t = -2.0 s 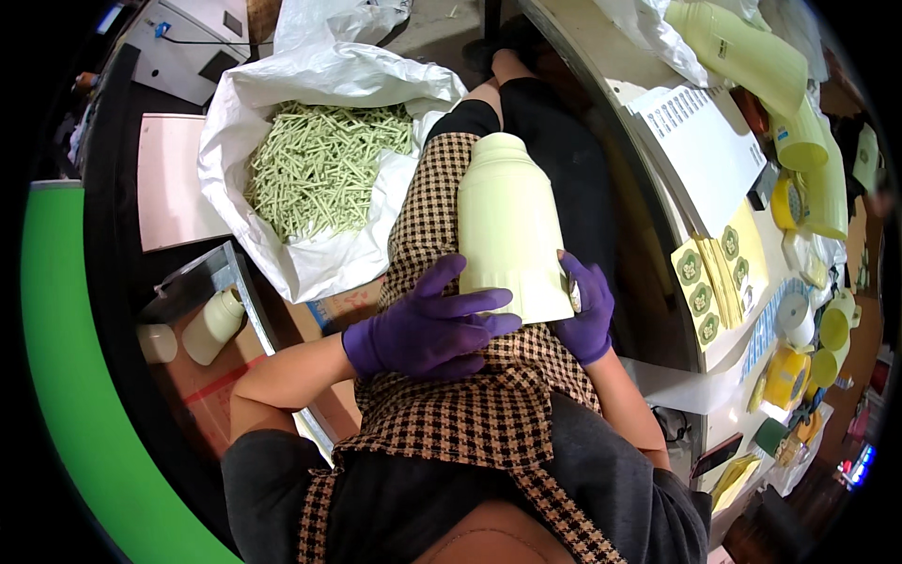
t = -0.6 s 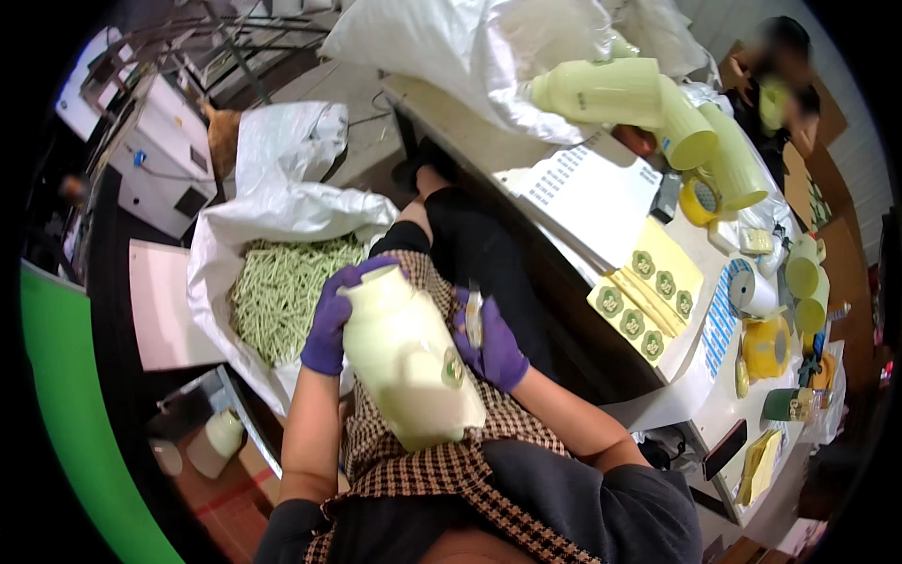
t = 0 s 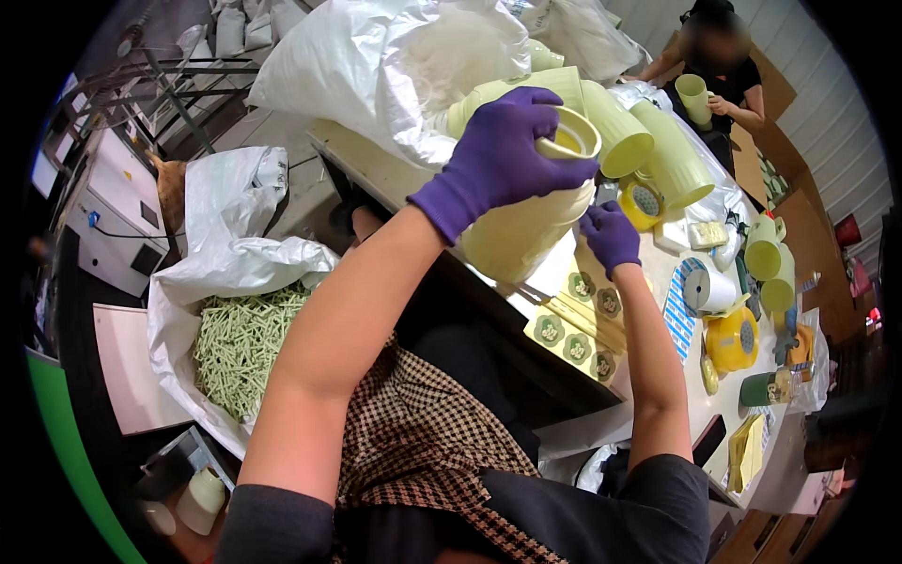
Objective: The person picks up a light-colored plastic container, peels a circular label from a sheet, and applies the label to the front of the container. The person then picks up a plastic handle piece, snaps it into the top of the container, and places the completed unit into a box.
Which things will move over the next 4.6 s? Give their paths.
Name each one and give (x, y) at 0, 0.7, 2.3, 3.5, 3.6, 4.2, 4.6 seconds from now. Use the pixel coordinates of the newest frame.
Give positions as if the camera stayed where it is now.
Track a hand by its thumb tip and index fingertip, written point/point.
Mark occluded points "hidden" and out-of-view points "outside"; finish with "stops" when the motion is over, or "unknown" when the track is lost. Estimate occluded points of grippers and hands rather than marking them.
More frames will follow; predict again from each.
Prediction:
pale green plastic jug shell: (528, 211) (454, 249) (381, 398) hidden hidden hidden hidden
pale green plastic jug shell: (202, 501) (202, 501) (202, 501) (202, 501) (202, 501) (207, 471) (217, 465)
small utility knife: (510, 289) (629, 187) (586, 257) hidden hidden hidden hidden
left hand: (585, 173)/(543, 144) (493, 186)/(459, 164) (348, 302)/(362, 308) (260, 469)/(253, 461) (238, 499)/(229, 499) (209, 503)/(216, 501) outside
right hand: (581, 217)/(581, 210) (624, 222)/(630, 186) (573, 274)/(577, 232) (541, 273)/(528, 244) (562, 245)/(551, 218) (543, 306)/(526, 287) (358, 542)/(307, 533)

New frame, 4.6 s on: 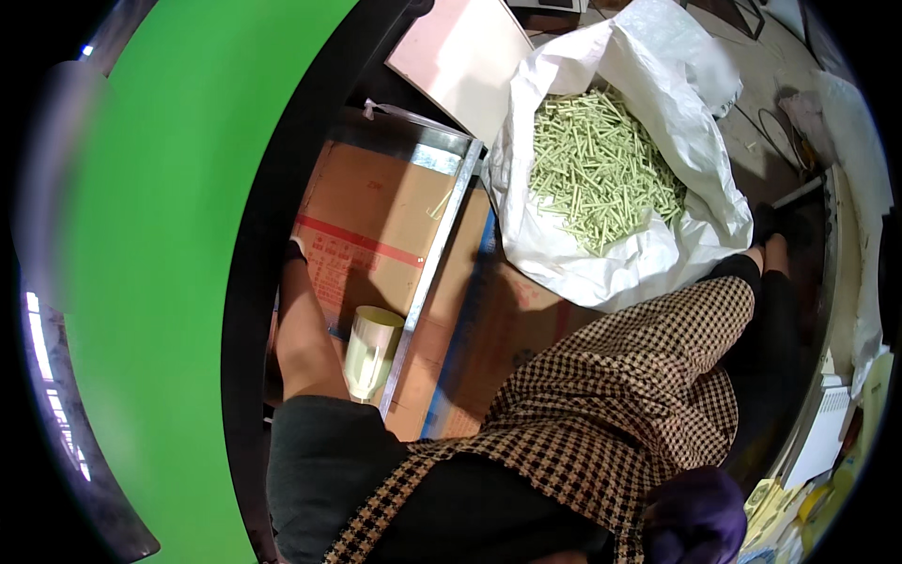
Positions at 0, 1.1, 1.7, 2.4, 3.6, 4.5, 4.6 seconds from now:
pale green plastic jug shell: (460, 200) (751, 397) (707, 340) (686, 339) (749, 401) stops
blue and white sticker: hidden hidden hidden hidden hidden (781, 424) (783, 403)
left hand: (293, 231)/(274, 231) (582, 286)/(597, 255) (652, 326)/(663, 240) (670, 345)/(694, 302) (650, 419)/(653, 419) (657, 439)/(673, 457) (657, 440)/(673, 458)
right hand: (663, 536)/(675, 513) (753, 399)/(761, 364) (684, 355)/(750, 307) (627, 351)/(639, 324) (704, 560)/(715, 563) (787, 434)/(784, 432) (790, 407)/(787, 405)

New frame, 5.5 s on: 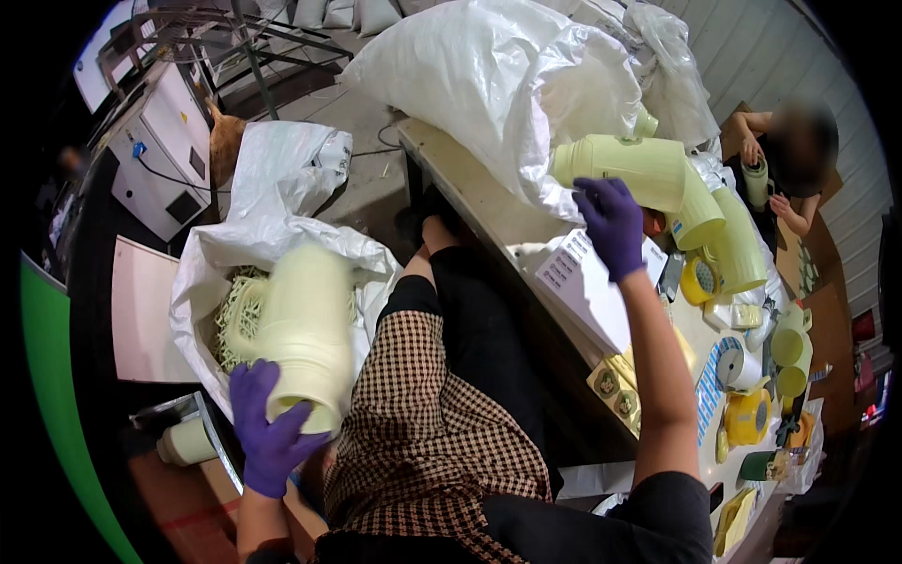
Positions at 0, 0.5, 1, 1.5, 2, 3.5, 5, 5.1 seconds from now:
pale green plastic jug shell: (303, 336) (328, 399) (333, 401) (329, 404) (328, 403) (346, 401) (430, 397) (436, 399)
left hand: (325, 425)/(302, 409) (367, 433)/(338, 431) (363, 428)/(339, 427) (359, 427)/(330, 406) (356, 422)/(305, 382) (382, 426)/(344, 384) (404, 309)/(428, 310) (413, 304)/(446, 310)
right hand: (578, 197)/(578, 184) (548, 147)/(544, 142) (539, 134)/(550, 135) (569, 182)/(561, 163) (449, 349)/(443, 332) (358, 422)/(357, 416) (693, 333)/(662, 338) (726, 346)/(689, 367)

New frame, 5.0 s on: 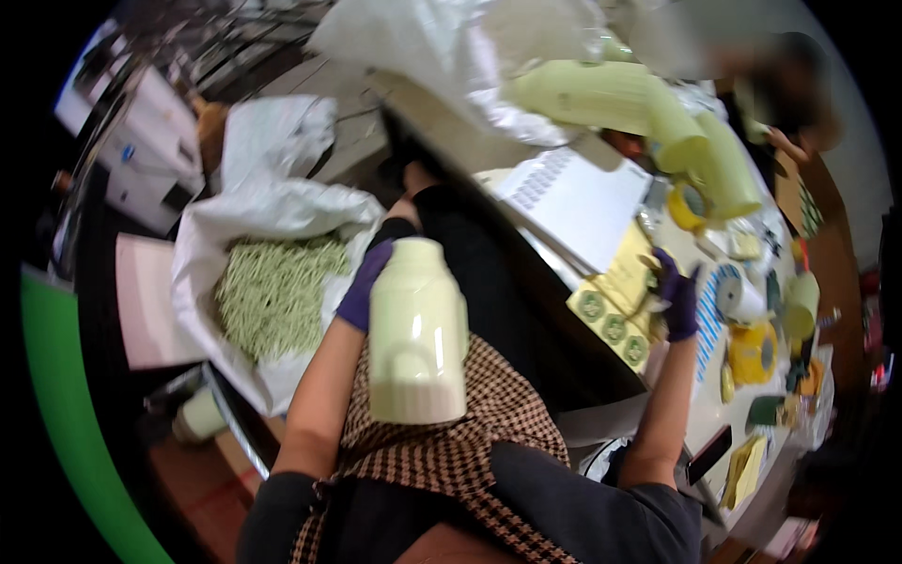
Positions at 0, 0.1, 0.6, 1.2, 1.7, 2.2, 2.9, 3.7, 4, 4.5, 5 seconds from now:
pale green plastic jug shell: (417, 334) (421, 334) (406, 337) (407, 337) (436, 324) (437, 327) (437, 327) (437, 327) (423, 321) (399, 347) (406, 342)
small utility knife: (647, 226) (647, 226) (647, 226) (647, 226) (647, 226) (650, 210) (653, 189) hidden hidden (439, 335) hidden
round green flower label: (653, 278) (660, 286) (440, 350) hidden hidden hidden hidden hidden hidden hidden hidden
left hand: (386, 247)/(411, 247) (393, 241)/(426, 244) (364, 243)/(409, 248) (374, 252)/(397, 247) (432, 239)/(416, 249) (582, 260)/(595, 224) (603, 254)/(611, 221) (591, 233)/(601, 209) (428, 246)/(433, 235) (420, 264)/(427, 236) (422, 314)/(421, 240)
right hand: (687, 261)/(655, 267) (723, 276)/(684, 298) (445, 329)/(441, 328) (432, 410)/(424, 342) (652, 226)/(669, 203) (667, 214)/(669, 190) (654, 201)/(654, 185) (674, 174)/(676, 153) (541, 307)/(529, 272) (460, 351)/(438, 323) (561, 315)/(542, 282)

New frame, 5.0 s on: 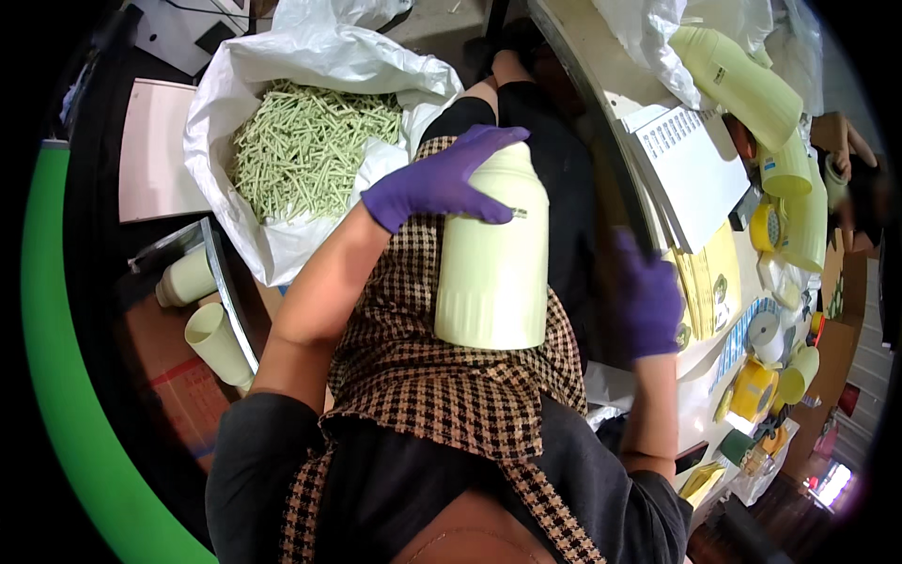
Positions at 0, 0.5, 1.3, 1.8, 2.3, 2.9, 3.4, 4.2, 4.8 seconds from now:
pale green plastic jug shell: (495, 251) (500, 234) (499, 231) hidden hidden hidden hidden hidden hidden
pale green plastic jug shell: (220, 345) (220, 345) (220, 345) (220, 345) (220, 345) (220, 345) (220, 345) (220, 345) (193, 246)
small black logo sticker: (516, 213) (514, 188) (511, 200) hidden hidden hidden hidden hidden hidden
left hand: (505, 218)/(528, 135) (496, 189)/(503, 132) (461, 339)/(447, 336) (203, 316)/(205, 309) (363, 376)/(360, 371) (309, 353)/(316, 354) (367, 324)/(351, 318) (267, 242)/(259, 230) (160, 302)/(172, 292)
right hand: (637, 274)/(633, 233) (508, 314)/(522, 252) (526, 299)/(505, 260) (677, 299)/(696, 277) (712, 214)/(745, 193) (667, 213)/(656, 184) (653, 260)/(643, 232) (594, 266)/(574, 247) (477, 233)/(482, 161)

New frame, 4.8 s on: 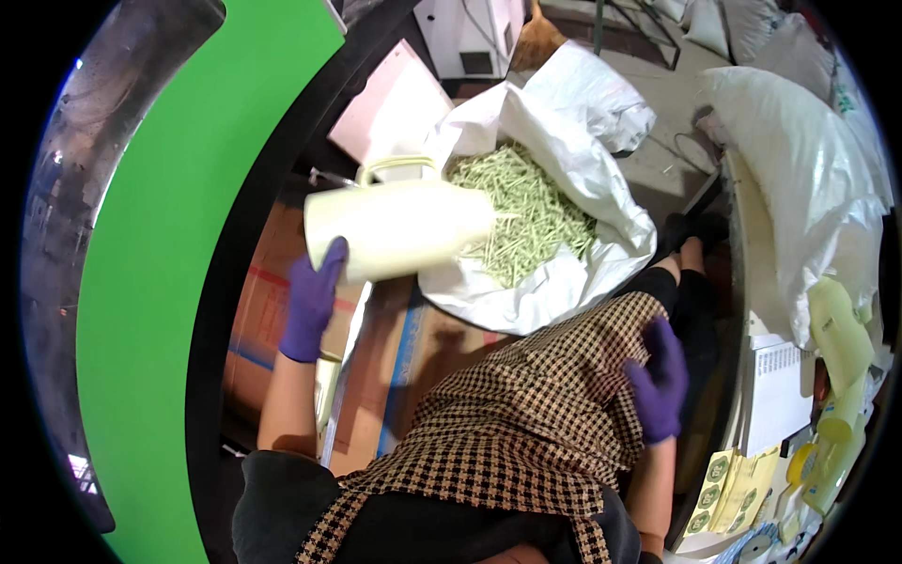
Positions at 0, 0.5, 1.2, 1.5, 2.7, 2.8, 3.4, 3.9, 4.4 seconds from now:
pale green plastic jug shell: (397, 228) (561, 308) (557, 295) (532, 242) (557, 304) (548, 307) (547, 297) (557, 301) (613, 332)
left hand: (342, 243)/(350, 244) (543, 363)/(533, 267) (568, 342)/(583, 316) (525, 278)/(508, 256) (558, 356)/(568, 282) (557, 362)/(577, 294) (578, 373)/(596, 308) (569, 364)/(588, 326) (546, 394)/(559, 402)
right hand: (623, 368)/(654, 320) (544, 350)/(616, 291) (560, 379)/(561, 337) (799, 279)/(800, 270) (566, 346)/(565, 330) (575, 348)/(567, 334) (575, 358)/(574, 348) (539, 393)/(546, 372) outside

